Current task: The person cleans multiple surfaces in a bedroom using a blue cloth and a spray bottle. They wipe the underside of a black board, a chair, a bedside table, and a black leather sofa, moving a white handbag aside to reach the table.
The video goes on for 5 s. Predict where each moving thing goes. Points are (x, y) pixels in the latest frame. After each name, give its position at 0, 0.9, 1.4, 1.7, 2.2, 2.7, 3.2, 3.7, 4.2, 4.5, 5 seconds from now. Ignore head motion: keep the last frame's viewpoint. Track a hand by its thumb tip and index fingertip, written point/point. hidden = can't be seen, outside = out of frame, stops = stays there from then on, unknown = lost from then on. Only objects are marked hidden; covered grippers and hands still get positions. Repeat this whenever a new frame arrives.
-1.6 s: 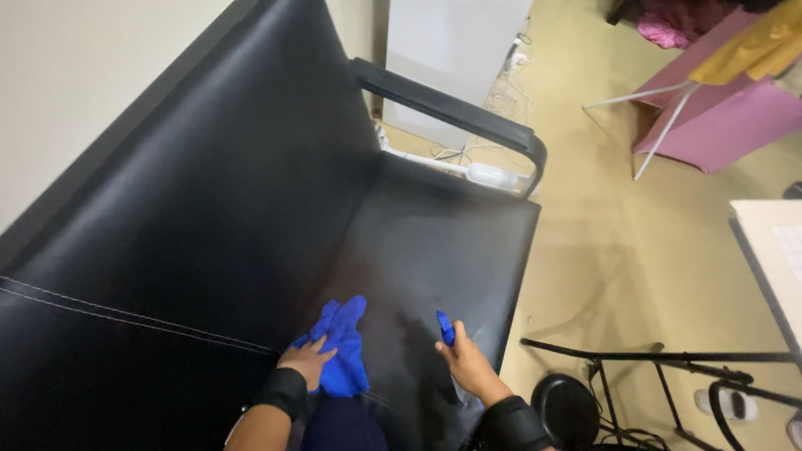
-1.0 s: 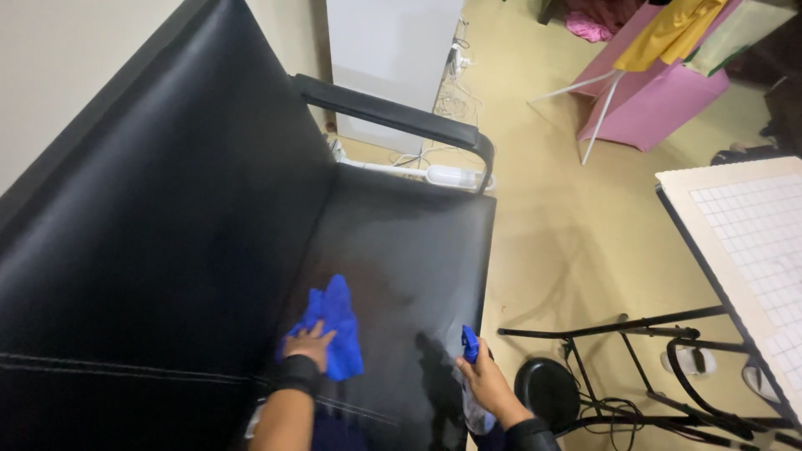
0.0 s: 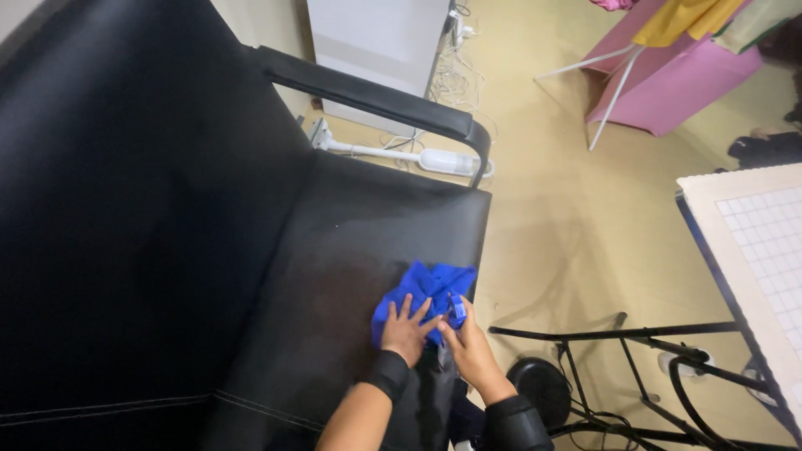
blue cloth: (421, 298) (406, 247) (403, 229) (436, 308) (315, 281) (442, 236) (442, 207) (421, 344) (357, 307) (409, 394) (349, 386)
clear spray bottle with blue nozzle: (452, 330) (450, 310) (468, 311) (460, 321) (461, 349) (479, 310) (514, 271) (488, 281) (474, 330) (471, 390) outside
left hand: (427, 340)/(441, 309) (388, 266)/(383, 249) (411, 254)/(412, 254) (434, 335)/(448, 329) (315, 324)/(328, 303) (424, 255)/(421, 241) (444, 238)/(456, 227) (429, 375)/(434, 368) (377, 336)/(377, 319) (420, 432)/(424, 407) (387, 433)/(374, 401)
right hand: (440, 325)/(454, 295) (438, 309)/(447, 280) (457, 309)/(465, 280) (448, 319)/(456, 289) (447, 347)/(459, 315) (468, 311)/(476, 282) (501, 273)/(502, 247) (482, 282)/(480, 251) (463, 340)/(456, 302) (456, 400)/(448, 350) outside/(444, 416)

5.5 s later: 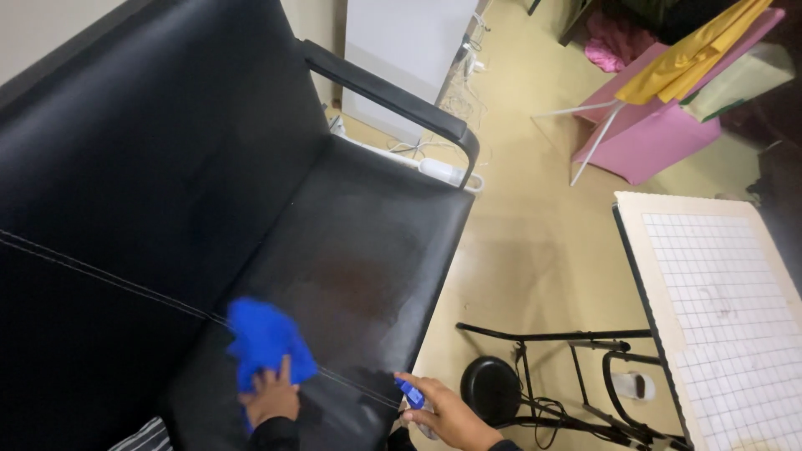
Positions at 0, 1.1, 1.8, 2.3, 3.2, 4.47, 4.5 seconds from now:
blue cloth: (266, 345) (288, 338) (249, 311) (375, 392) outside outside outside
clear spray bottle with blue nozzle: (417, 407) (405, 390) (418, 354) (403, 363) outside outside outside
left hand: (303, 383)/(291, 354) (315, 370)/(310, 347) (277, 335)/(265, 313) (385, 419)/(387, 407) outside outside outside
right hand: (406, 418)/(397, 377) (401, 406)/(389, 368) (410, 369)/(398, 337) (400, 378)/(383, 344) outside/(279, 433) outside outside

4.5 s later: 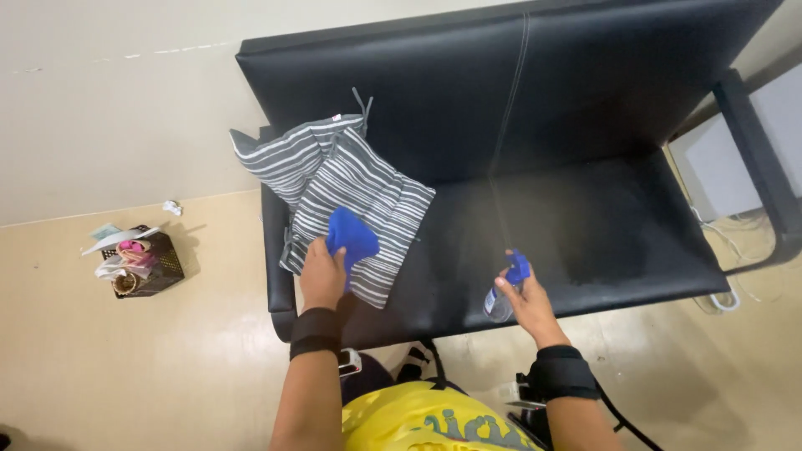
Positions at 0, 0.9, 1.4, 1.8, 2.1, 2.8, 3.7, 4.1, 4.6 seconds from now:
blue cloth: (351, 239) (336, 217) (254, 160) (298, 179) (295, 160) (262, 129) (276, 130) (266, 117) (268, 53)
clear spray bottle with blue nozzle: (506, 288) (473, 279) (454, 279) (415, 298) (398, 297) (339, 255) (327, 247) (312, 235) (312, 224)
left hand: (342, 247)/(326, 241) (332, 226)/(311, 219) (260, 178)/(237, 163) (294, 191)/(284, 169) (286, 168)/(278, 151) (258, 117)/(255, 103) (277, 116)/(281, 99) (265, 105)/(273, 89) (247, 93)/(259, 54)
right hand: (497, 280)/(510, 254) (463, 273)/(480, 245) (452, 271)/(478, 252) (412, 288)/(442, 268) (395, 287)/(426, 271) (335, 242)/(370, 234) (324, 232)/(361, 227) (308, 220)/(344, 212) (307, 210)/(342, 200)

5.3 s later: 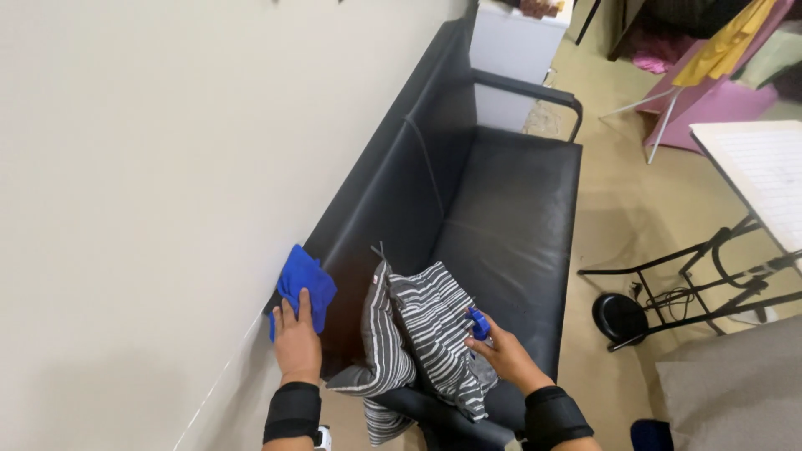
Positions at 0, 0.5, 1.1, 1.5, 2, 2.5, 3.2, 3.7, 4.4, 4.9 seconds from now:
blue cloth: (305, 288) (304, 288) (296, 292) (297, 289) (320, 247) (354, 195) (380, 155) (340, 216) (289, 296) (299, 283)
clear spray bottle with blue nozzle: (481, 347) (469, 343) (392, 295) (380, 273) (409, 252) (425, 221) (447, 217) (423, 252) (378, 287) (396, 283)
left hand: (302, 326)/(302, 288) (301, 324)/(301, 288) (296, 322)/(284, 299) (299, 316)/(291, 293) (343, 241)/(330, 228) (370, 195)/(359, 185) (386, 161)/(377, 151) (349, 221)/(339, 208) (303, 327)/(285, 294) (329, 293)/(305, 265)
right hand: (467, 341)/(470, 309) (453, 338)/(461, 310) (382, 299)/(383, 274) (373, 278)/(375, 257) (400, 257)/(407, 235) (417, 224)/(425, 206) (439, 220)/(449, 206) (415, 257)/(421, 237) (371, 296)/(372, 269) (377, 282)/(379, 257)

